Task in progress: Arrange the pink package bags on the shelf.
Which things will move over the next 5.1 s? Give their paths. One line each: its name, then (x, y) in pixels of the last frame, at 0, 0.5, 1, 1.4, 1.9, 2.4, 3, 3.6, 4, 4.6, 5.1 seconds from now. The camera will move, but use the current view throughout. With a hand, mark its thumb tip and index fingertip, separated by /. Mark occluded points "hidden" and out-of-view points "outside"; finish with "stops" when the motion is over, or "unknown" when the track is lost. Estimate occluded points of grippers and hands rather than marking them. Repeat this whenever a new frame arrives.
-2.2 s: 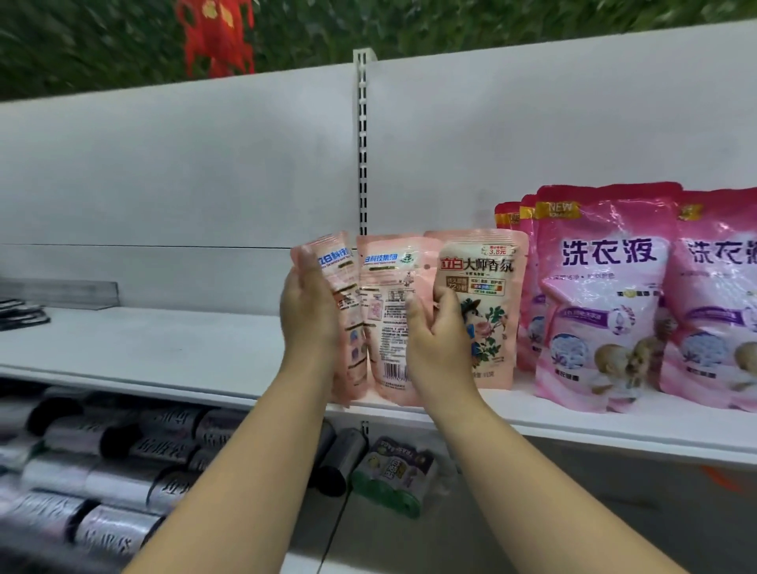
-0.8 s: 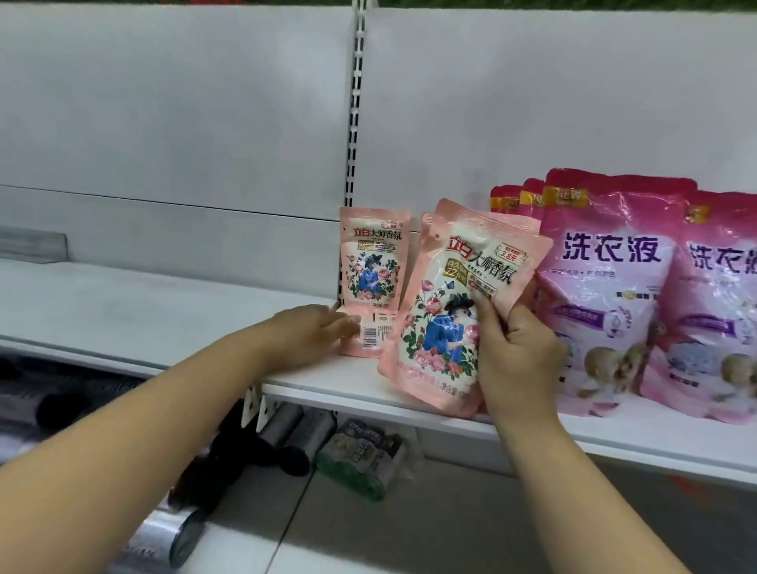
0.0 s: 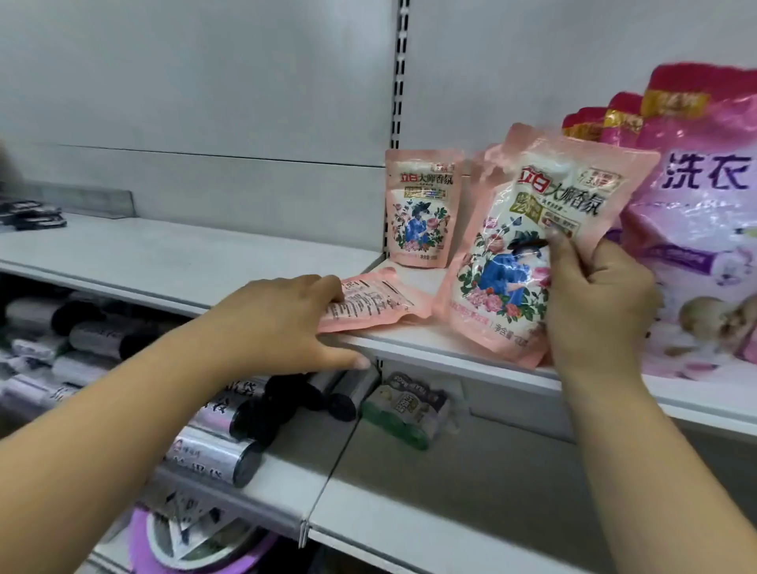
pink floral detergent pouch: (361, 302) (343, 193) (398, 226) (423, 196) (423, 212) (424, 189) stops
pink floral detergent pouch: (532, 246) (534, 251) (536, 252) (531, 253) (531, 252) (536, 253) (544, 252) (548, 252) (550, 257) stops
pink floral detergent pouch: hidden hidden hidden hidden hidden (481, 176) (436, 235) (438, 237) (437, 252) (418, 226) (400, 227)
left hand: (376, 355)/(346, 291) (315, 183)/(335, 189) (403, 230)/(381, 198) (419, 198)/(410, 183) (428, 226)/(408, 205) (429, 170)/(455, 212) (433, 200)/(455, 224) (412, 194)/(394, 205) (435, 227)/(420, 248) (412, 231)/(399, 224) (407, 269)/(412, 249)
right hand: (552, 226)/(537, 254) (554, 227)/(540, 251) (552, 229)/(537, 250) (549, 234)/(536, 256) (545, 232)/(533, 253) (557, 225)/(545, 233) (574, 228)/(554, 238) (582, 226)/(560, 242) (577, 226)/(556, 240) (591, 223)/(572, 238) (589, 226)/(568, 232)

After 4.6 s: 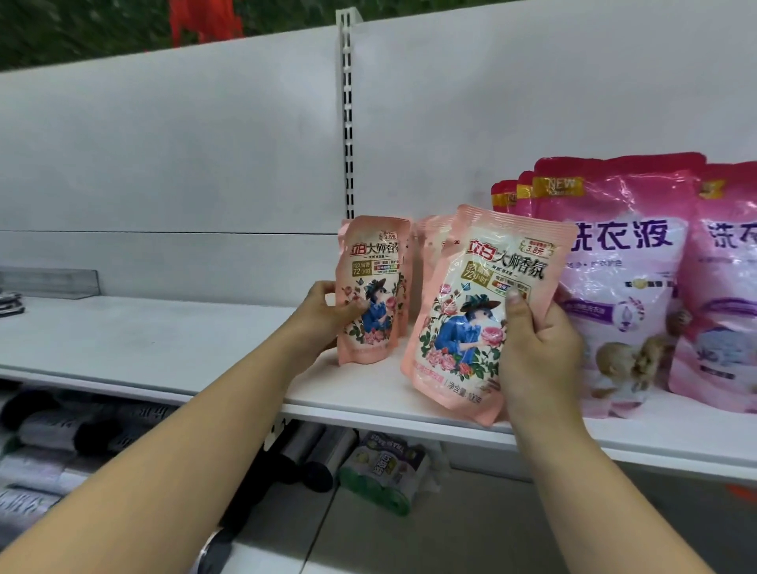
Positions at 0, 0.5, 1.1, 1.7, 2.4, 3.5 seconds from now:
pink floral detergent pouch: (486, 314) (486, 314) (487, 314) (484, 315) (447, 313) (342, 297)
pink floral detergent pouch: (373, 290) (356, 293) (361, 290) (365, 286) (353, 282) (353, 282)
left hand: (367, 296)/(356, 289) (366, 331)/(370, 311) (370, 272)/(366, 267) (361, 321)/(365, 304) (442, 332)/(424, 319) (352, 317)/(348, 301)
right hand: (512, 284)/(497, 298) (511, 287)/(494, 294) (509, 286)/(492, 292) (511, 286)/(493, 296) (458, 279)/(456, 301) (465, 298)/(499, 271)

